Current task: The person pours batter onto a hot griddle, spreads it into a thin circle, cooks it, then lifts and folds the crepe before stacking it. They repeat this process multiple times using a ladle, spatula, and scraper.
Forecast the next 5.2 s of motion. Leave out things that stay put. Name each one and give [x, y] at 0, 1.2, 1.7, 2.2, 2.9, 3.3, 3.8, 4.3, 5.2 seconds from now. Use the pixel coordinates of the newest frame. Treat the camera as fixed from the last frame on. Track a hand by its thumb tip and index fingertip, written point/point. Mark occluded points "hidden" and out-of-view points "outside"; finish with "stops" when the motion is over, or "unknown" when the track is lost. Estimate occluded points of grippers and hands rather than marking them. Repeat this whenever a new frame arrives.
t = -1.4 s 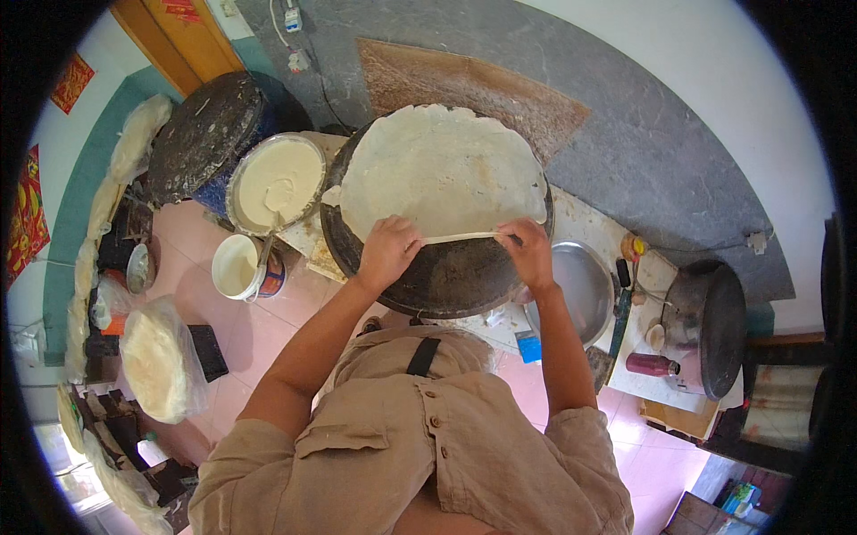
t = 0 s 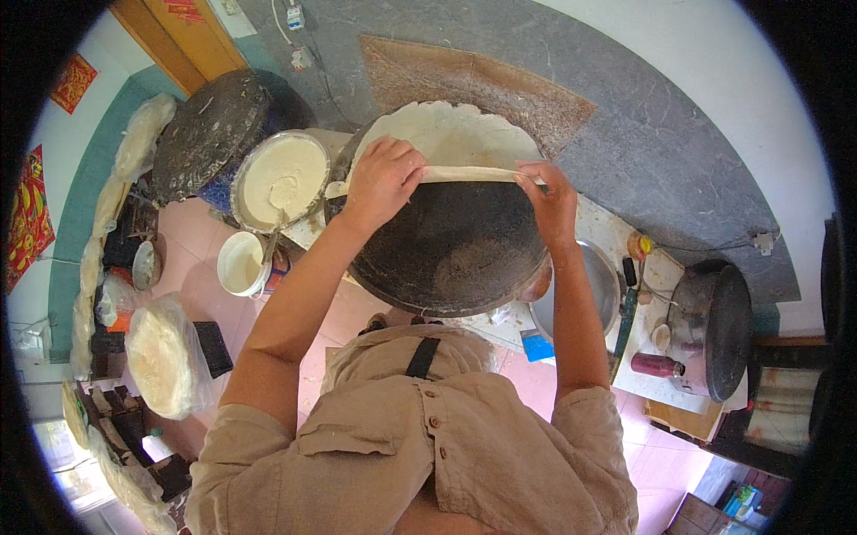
large thin crepe: [442, 144] [574, 159] [535, 153] [554, 140] [528, 70] [509, 59] [491, 55] [391, 0] outside
blue scraper: [537, 346] [537, 346] [523, 348] [541, 386] [461, 171] [465, 167] [467, 155] [543, 129] [225, 332]
left hand: [423, 169]/[419, 167] [417, 133]/[410, 129] [390, 119]/[380, 118] [409, 99]/[401, 95] [428, 86]/[421, 82] [442, 70]/[432, 66] [444, 30]/[434, 27] outside [256, 503]/[260, 499]
right hand: [520, 177]/[523, 173] [573, 320]/[568, 327] [527, 346]/[522, 353] [542, 395]/[541, 392] [487, 184]/[480, 172] [489, 178]/[482, 164] [492, 168]/[485, 154] [550, 144]/[553, 134] [220, 333]/[210, 315]

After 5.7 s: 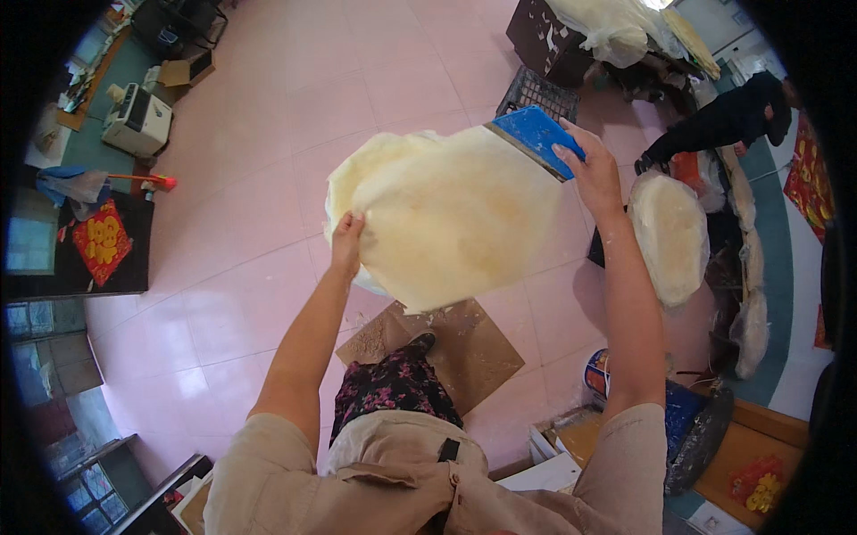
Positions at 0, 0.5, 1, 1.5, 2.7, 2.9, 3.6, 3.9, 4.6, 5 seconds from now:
large thin crepe: [455, 217] [415, 213] [426, 210] [513, 360] hidden hidden hidden hidden hidden hidden
blue scraper: [536, 139] [553, 325] [537, 381] [567, 512] outside stops
metal ladle: [635, 491] [635, 491] [635, 491] [635, 491] [635, 491] [635, 491] [635, 491] [640, 463] [661, 487] [698, 506]
brown wooden spreader: [427, 534] [427, 534] [427, 534] [427, 534] [427, 534] [427, 534] [420, 533] outside outside outside
left hand: [362, 216]/[367, 212] [348, 203]/[341, 197] [391, 275]/[395, 261] [579, 480]/[586, 476] outside outside [626, 462]/[625, 455] [633, 446]/[624, 446] [655, 473]/[648, 474] [692, 488]/[684, 493]
right hand: [563, 153]/[569, 138] [561, 326]/[562, 328] [544, 391]/[543, 389] [557, 531]/[561, 524] [390, 520]/[382, 519] outside outside outside outside outside

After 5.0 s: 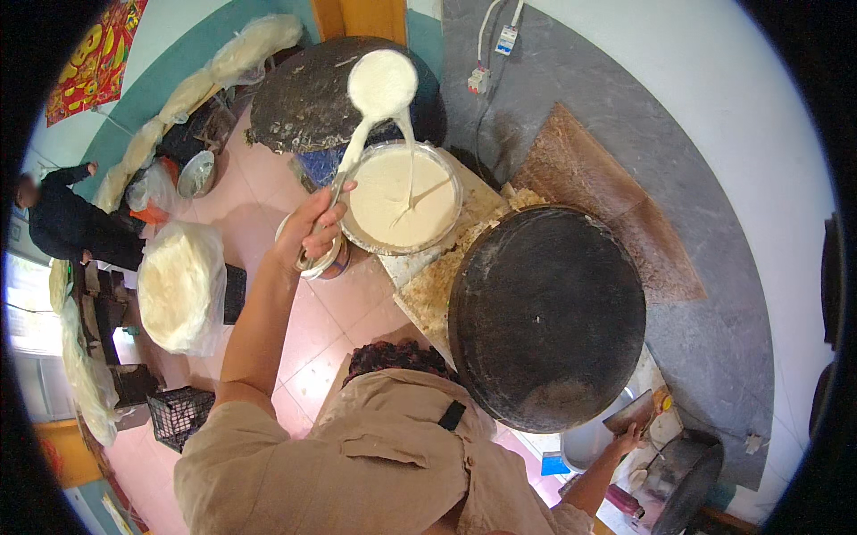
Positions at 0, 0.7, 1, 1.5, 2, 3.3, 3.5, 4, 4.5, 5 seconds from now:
metal ladle: [364, 127] [356, 166] [375, 185] [469, 151] [587, 224] [589, 212] [597, 203] [567, 192] [471, 180] [388, 202]
brown wooden spreader: [629, 413] [616, 406] [624, 408] [646, 398] [647, 279] [603, 263] [623, 251] [596, 229] [582, 226] [561, 227]
left hand: [325, 192]/[352, 186] [337, 210]/[354, 209] [352, 212]/[367, 215] [410, 179]/[425, 190] [545, 248]/[543, 250] [541, 258]/[548, 258] [546, 244]/[556, 251] [507, 236]/[521, 246] [420, 231]/[438, 234] [361, 233]/[373, 237]
right hand: [637, 423]/[638, 421] [625, 417]/[630, 414] [630, 416]/[634, 415] [642, 408]/[649, 403] [650, 296]/[659, 289] [612, 278]/[617, 269] [624, 269]/[633, 263] [597, 244]/[606, 242] [589, 242]/[596, 238] [568, 247]/[576, 241]

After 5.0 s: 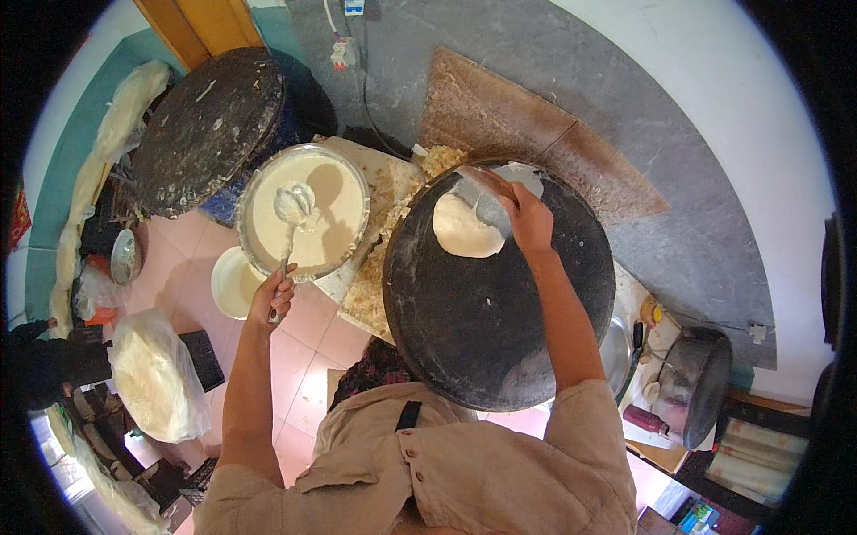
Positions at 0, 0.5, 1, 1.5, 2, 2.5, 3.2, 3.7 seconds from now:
metal ladle: [291, 227] [295, 250] stops
brown wooden spreader: [487, 183] [478, 268] [466, 275] [454, 288] [448, 294] [492, 326] [474, 359] [518, 348]
left hand: [279, 270]/[294, 266] [284, 281]/[297, 285] [277, 317]/[295, 326] [339, 309]/[358, 325] [391, 408]/[412, 415] [410, 426]/[431, 433] [418, 421]/[437, 430] [430, 414]/[449, 426]
right hand: [501, 203]/[509, 193] [499, 271]/[502, 264] [491, 281]/[491, 270] [483, 286]/[480, 271] [480, 295]/[473, 281] [520, 320]/[511, 310] [501, 342]/[492, 336] [544, 336]/[534, 329]

